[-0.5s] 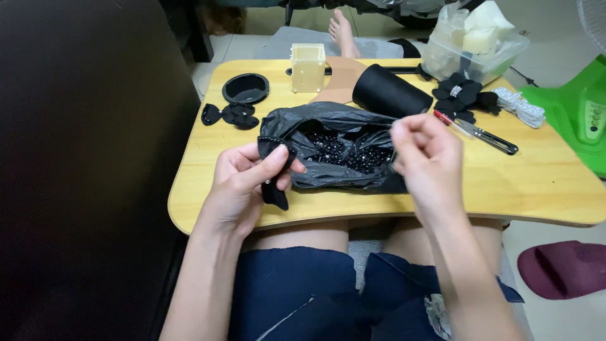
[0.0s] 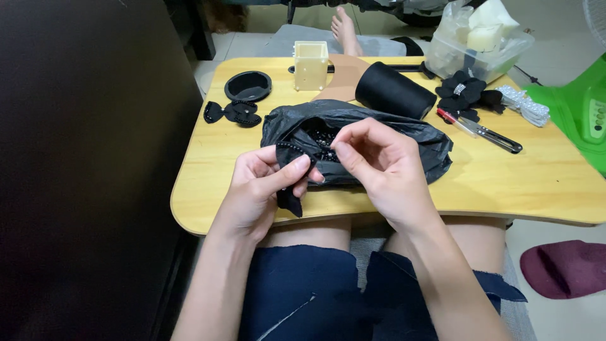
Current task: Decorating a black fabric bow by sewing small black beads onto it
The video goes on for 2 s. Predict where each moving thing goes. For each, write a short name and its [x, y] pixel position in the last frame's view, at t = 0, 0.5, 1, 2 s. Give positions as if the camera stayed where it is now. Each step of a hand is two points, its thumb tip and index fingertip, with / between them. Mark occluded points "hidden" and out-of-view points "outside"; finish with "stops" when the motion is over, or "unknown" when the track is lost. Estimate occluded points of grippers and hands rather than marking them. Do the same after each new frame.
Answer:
thin threaded sewing needle: [330, 147] [324, 156] [323, 158] [321, 160]
left hand: [307, 158]/[307, 162] [313, 165]/[312, 166] [316, 166]/[316, 167] [318, 167]/[318, 166]
right hand: [333, 144]/[331, 141] [326, 153]/[327, 152] [325, 156]/[326, 154] [323, 157]/[324, 156]

